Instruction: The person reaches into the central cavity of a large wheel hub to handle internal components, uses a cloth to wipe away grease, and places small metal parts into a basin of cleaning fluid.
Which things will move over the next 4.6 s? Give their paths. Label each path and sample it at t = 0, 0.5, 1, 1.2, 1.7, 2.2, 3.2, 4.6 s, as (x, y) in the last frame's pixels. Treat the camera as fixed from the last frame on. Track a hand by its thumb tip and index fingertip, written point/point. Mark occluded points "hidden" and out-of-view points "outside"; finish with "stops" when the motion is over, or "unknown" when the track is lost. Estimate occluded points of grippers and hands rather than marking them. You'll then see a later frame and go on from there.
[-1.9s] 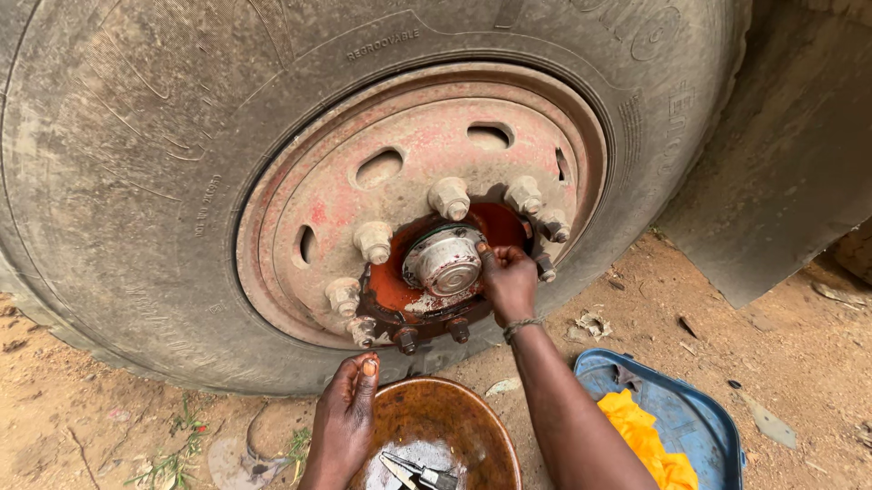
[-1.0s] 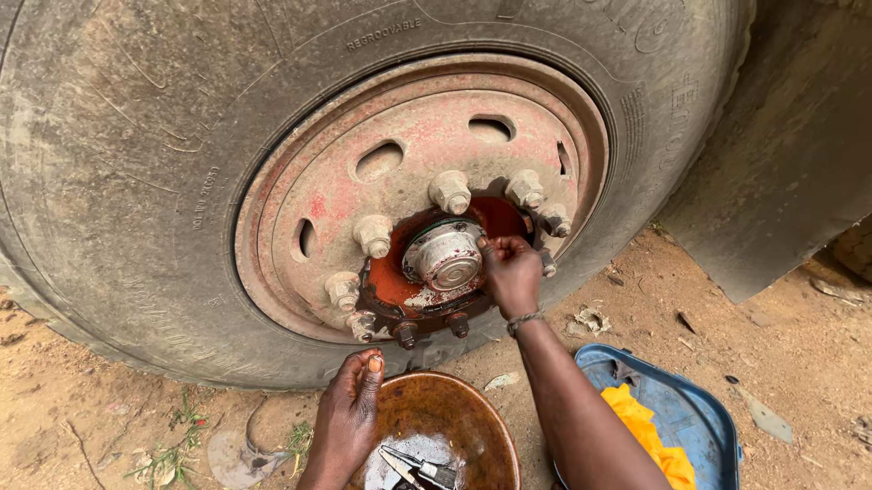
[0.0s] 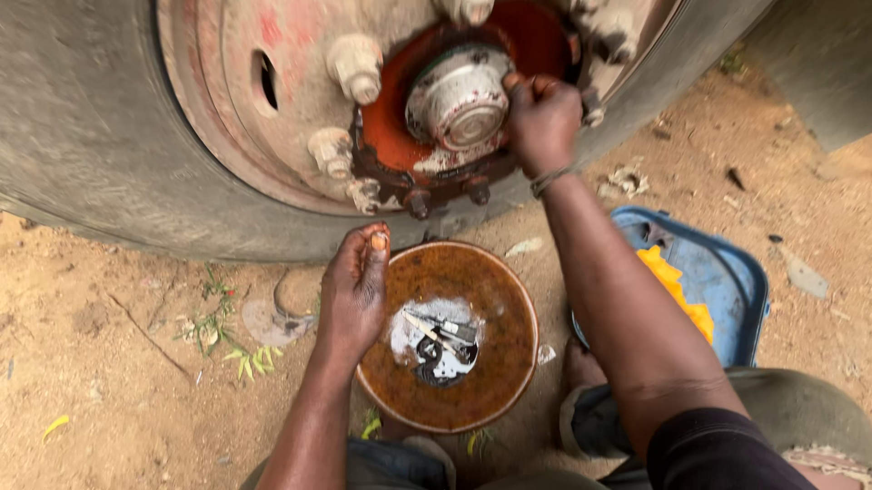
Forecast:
small dark bolt: hidden hidden hidden hidden (446, 171) (423, 126) stops
right hand: (519, 82)/(519, 96) (510, 80)/(514, 99) (465, 167)/(468, 175) (466, 172)/(470, 175) (462, 167)/(463, 158) (432, 138)/(429, 135) (427, 131)/(419, 135) (425, 131)/(416, 136)

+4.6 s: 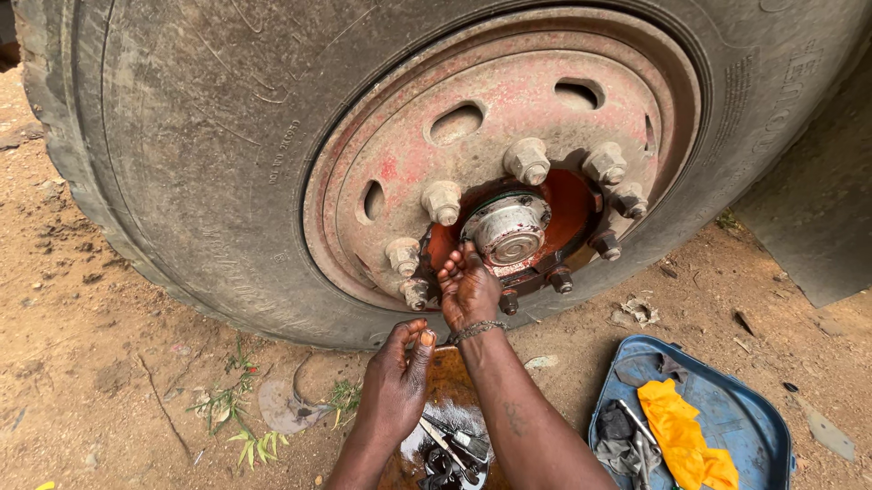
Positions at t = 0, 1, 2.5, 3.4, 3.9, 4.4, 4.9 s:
left hand: (427, 336)/(423, 326) (429, 336)/(423, 326) (443, 328)/(434, 316) (457, 339)/(442, 329) (448, 348)/(433, 341) (453, 342)/(436, 335) (459, 358)/(456, 358)
right hand: (471, 243)/(463, 246) (468, 248)/(464, 253) (470, 234)/(457, 244) (459, 455)/(453, 460) (454, 481)/(451, 484) (472, 447)/(473, 445) (475, 398)/(477, 396)

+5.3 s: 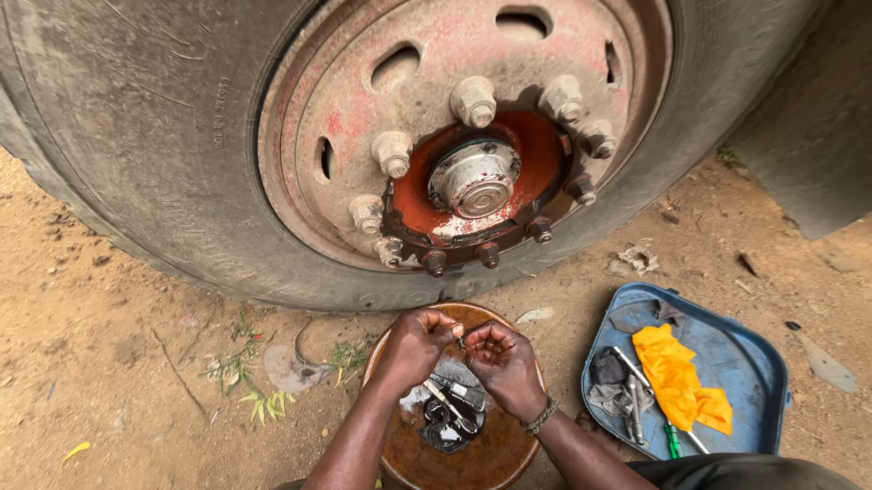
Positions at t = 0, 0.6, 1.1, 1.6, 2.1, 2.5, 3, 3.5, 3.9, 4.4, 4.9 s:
small dark bolt: (462, 343) (465, 343) (487, 328) hidden hidden hidden hidden hidden hidden hidden hidden
left hand: (457, 330)/(457, 334) (462, 343)/(457, 339) (380, 295)/(382, 289) (321, 287)/(343, 284) (315, 289)/(339, 289) (312, 290)/(338, 289) (313, 291)/(339, 291) (314, 292)/(340, 291) (316, 293)/(340, 292) (321, 292)/(347, 292) (330, 294)/(353, 295)
right hand: (467, 355)/(468, 345) (463, 350)/(461, 331) (491, 328)/(479, 327) (475, 218)/(481, 209) (461, 192)/(460, 177) (461, 190)/(462, 175) (458, 187)/(465, 178) (457, 184)/(466, 175) (455, 175)/(469, 167) (447, 175)/(482, 165) (452, 185)/(462, 182)

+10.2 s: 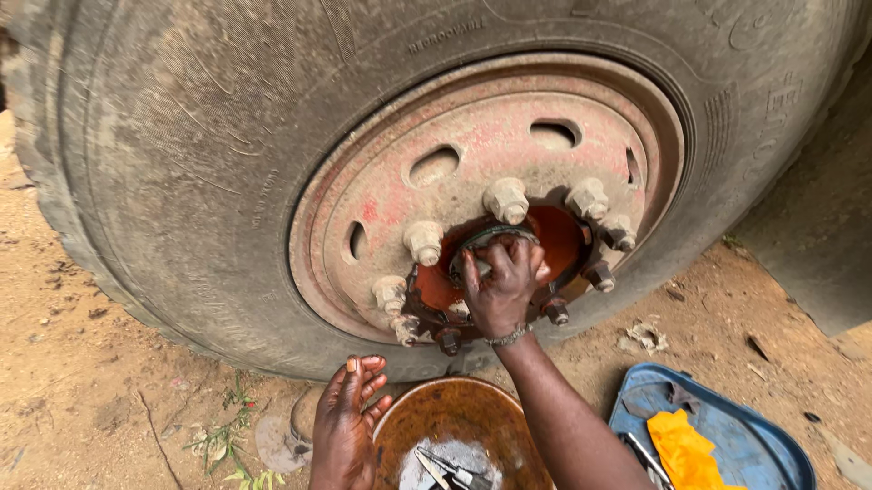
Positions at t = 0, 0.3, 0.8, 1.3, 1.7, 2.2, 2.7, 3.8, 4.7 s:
yellow wiping cloth: (723, 484) (723, 484) (723, 484) (723, 484) (723, 484) (723, 484) (716, 486) outside hidden
left hand: (349, 360)/(372, 362) (344, 361)/(367, 361) (315, 367)/(337, 365) (328, 357)/(344, 354) (336, 358)/(334, 354) (395, 397)/(391, 396) (352, 450)/(341, 446) (379, 448)/(365, 437) (424, 450)/(393, 433)
right hand: (471, 256)/(487, 258) (469, 253)/(483, 252) (465, 273)/(494, 245) (522, 376)/(539, 350) (599, 383)/(584, 321) (708, 431)/(710, 423) outside outside (641, 403)/(617, 383)

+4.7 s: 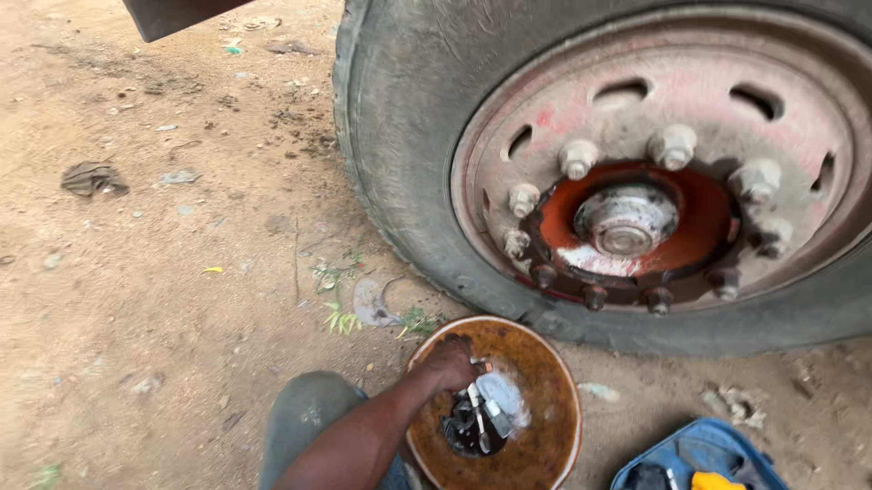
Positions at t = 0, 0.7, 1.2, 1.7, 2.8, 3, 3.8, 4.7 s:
yellow wiping cloth: hidden (527, 387) (515, 396) (534, 411) (495, 364) (522, 447) (452, 367) (427, 381)
left hand: (489, 368)/(467, 347) (538, 429)/(531, 422) (533, 398)/(520, 378) (511, 397)/(513, 418) (499, 368)/(503, 374) (535, 453)/(521, 449) (459, 373)/(455, 361) (437, 387)/(438, 375)
right hand: (721, 394)/(702, 371) (522, 399)/(522, 398) (536, 402)/(507, 399) (550, 405)/(520, 378) (588, 383)/(559, 346) (543, 390)/(518, 374) (557, 284)/(566, 287) (535, 292)/(527, 280)

